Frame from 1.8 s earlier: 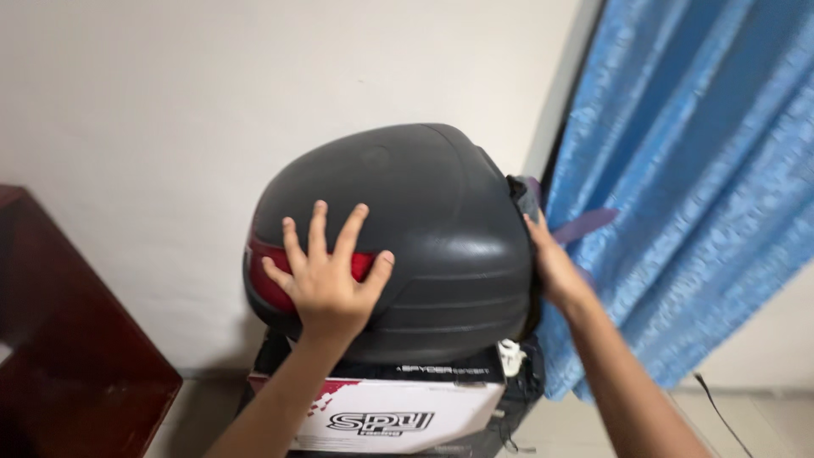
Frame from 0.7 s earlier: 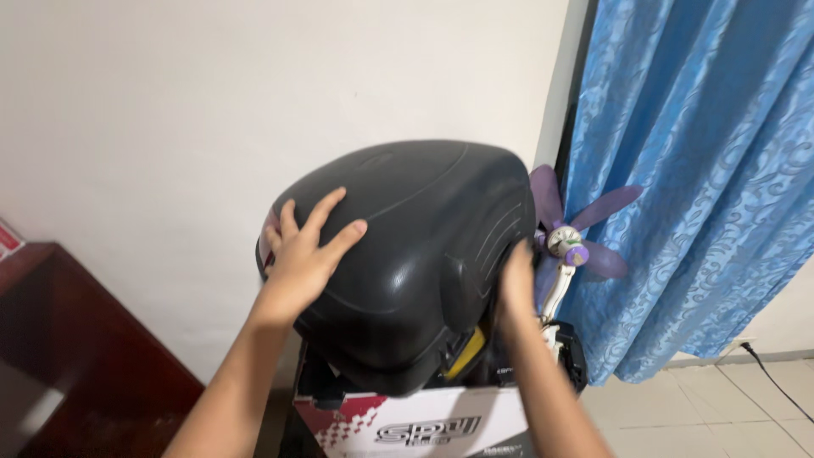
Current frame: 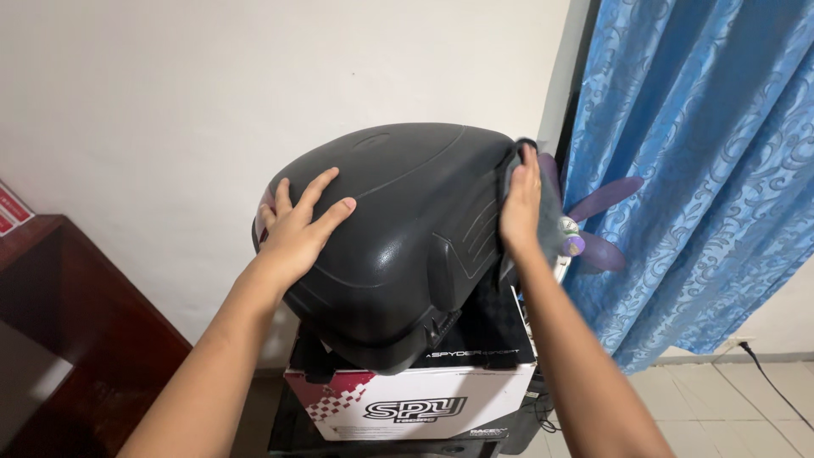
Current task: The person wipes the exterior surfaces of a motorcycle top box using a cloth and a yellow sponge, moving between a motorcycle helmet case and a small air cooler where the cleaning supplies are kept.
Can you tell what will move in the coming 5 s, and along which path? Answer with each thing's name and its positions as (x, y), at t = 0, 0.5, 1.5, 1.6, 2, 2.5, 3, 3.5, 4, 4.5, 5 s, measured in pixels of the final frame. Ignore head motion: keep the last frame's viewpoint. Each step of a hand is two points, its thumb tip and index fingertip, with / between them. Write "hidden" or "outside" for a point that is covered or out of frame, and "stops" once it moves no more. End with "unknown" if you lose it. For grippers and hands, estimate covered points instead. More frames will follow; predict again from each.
black motorcycle top box: (388, 242) (386, 242) (366, 245) (363, 249) (352, 250) (365, 244) (373, 241) (373, 242) (374, 240) (364, 242) (368, 251)
yellow and gray cloth: (537, 210) (512, 205) (517, 227) (499, 247) (495, 230) (485, 227) (489, 270) (510, 263) (495, 288) (491, 296) (473, 288)
left hand: (353, 206)/(333, 174) (467, 266)/(442, 199) (377, 307)/(391, 221) (376, 307)/(391, 221) (378, 264)/(377, 207) (381, 270)/(380, 205) (372, 281)/(380, 205) (363, 288)/(367, 210) (320, 285)/(334, 213) (317, 284)/(332, 214) (317, 288)/(328, 217)
right hand: (515, 172)/(523, 145) (487, 191)/(496, 161) (486, 216)/(493, 193) (484, 242)/(500, 207) (455, 225)/(461, 185) (483, 212)/(477, 172) (509, 241)/(508, 224) (515, 223)/(498, 219) (491, 256)/(508, 193) (479, 264)/(473, 159) (490, 247)/(523, 233)

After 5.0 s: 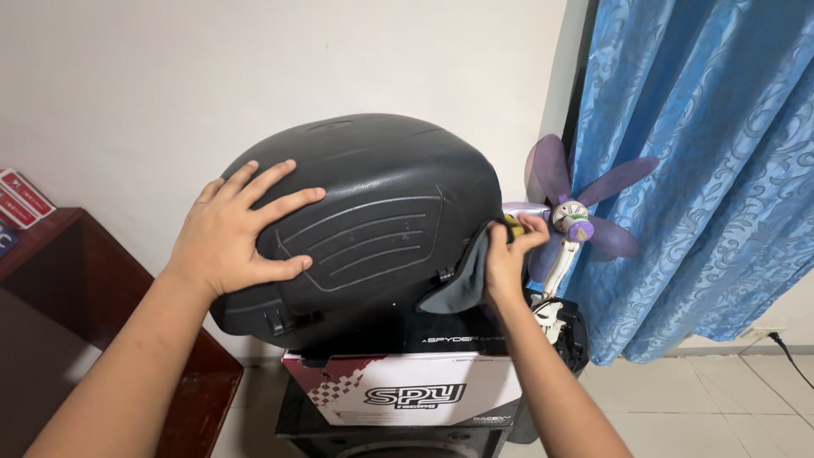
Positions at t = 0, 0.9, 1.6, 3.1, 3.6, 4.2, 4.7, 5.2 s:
black motorcycle top box: (359, 229) (364, 230) (361, 228) (345, 241) (340, 246) (344, 243) (343, 245) (333, 245)
yellow and gray cloth: (473, 270) (456, 294) (492, 254) (469, 319) (459, 312) (462, 312) (470, 313) (451, 312)
left hand: (309, 264)/(319, 195) (318, 261)/(329, 194) (318, 268)/(309, 212) (323, 265)/(310, 211) (322, 281)/(303, 223) (325, 278)/(306, 221) (325, 277)/(303, 221) (323, 282)/(300, 225)
right hand: (490, 228)/(525, 214) (479, 235)/(515, 230) (488, 229)/(523, 187) (487, 286)/(513, 255) (451, 295)/(477, 270) (456, 300)/(466, 278) (482, 297)/(495, 271) (465, 295)/(486, 269)

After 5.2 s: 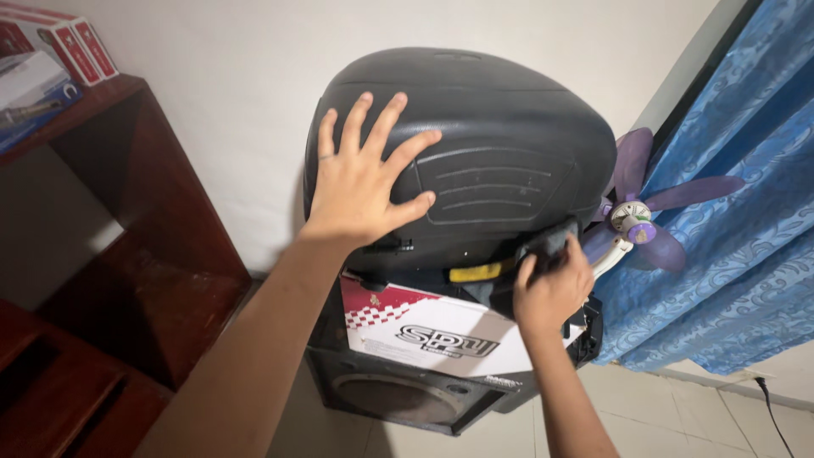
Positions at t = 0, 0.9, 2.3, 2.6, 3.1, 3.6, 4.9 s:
black motorcycle top box: (455, 163) (450, 164) (444, 166) (444, 169) (446, 158) (460, 155) (470, 144)
yellow and gray cloth: (515, 270) (507, 290) (314, 310) (319, 292) (349, 270) (486, 270) (452, 277)
left hand: (429, 198)/(433, 132) (428, 198)/(432, 131) (421, 173)/(440, 148) (429, 177)/(444, 152) (428, 198)/(440, 147) (423, 216)/(434, 146) (427, 223)/(434, 141)
right hand: (532, 258)/(567, 238) (546, 265)/(559, 234) (395, 246)/(409, 230) (383, 246)/(396, 230) (404, 245)/(426, 251) (566, 259)/(565, 281) (467, 254)/(466, 250)

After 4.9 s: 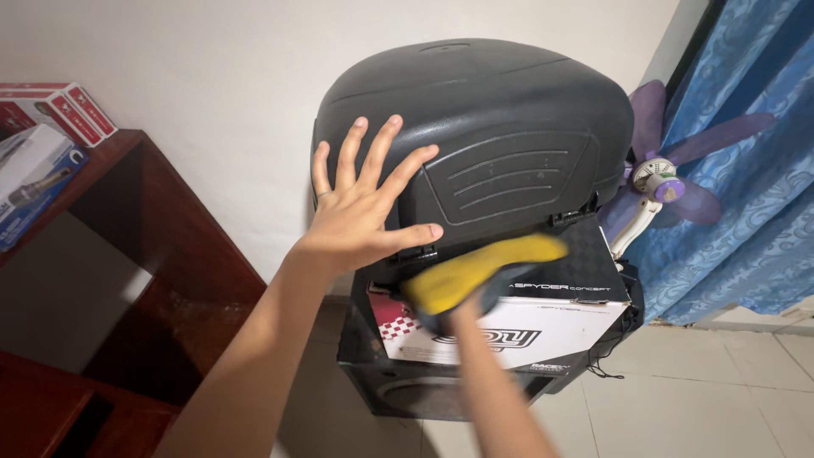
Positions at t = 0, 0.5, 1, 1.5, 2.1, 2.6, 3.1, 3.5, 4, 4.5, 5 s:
black motorcycle top box: (471, 150) (466, 163) (457, 162) (452, 163) (450, 165) (459, 166) (451, 176) (461, 177) (456, 166) (464, 157) (441, 175)
yellow and gray cloth: (473, 277) (515, 287) (479, 294) (474, 290) (516, 298) (419, 321) (530, 293) stops
left hand: (442, 241)/(432, 154) (442, 243)/(432, 157) (438, 243)/(429, 155) (438, 243)/(426, 153) (432, 245)/(422, 157) (435, 246)/(424, 155) (427, 251)/(420, 160) (385, 198)/(383, 152) (305, 123)/(301, 119) (304, 113)/(353, 141) (274, 134)/(313, 139)
right hand: (483, 247)/(480, 242) (486, 274)/(504, 250) (484, 269)/(503, 263) (493, 264)/(508, 261) (559, 243)/(574, 234) (435, 285)/(457, 272) (576, 245)/(583, 220) (635, 160)/(618, 163) (585, 76)/(559, 109) (582, 61)/(551, 94) (547, 57)/(528, 84)

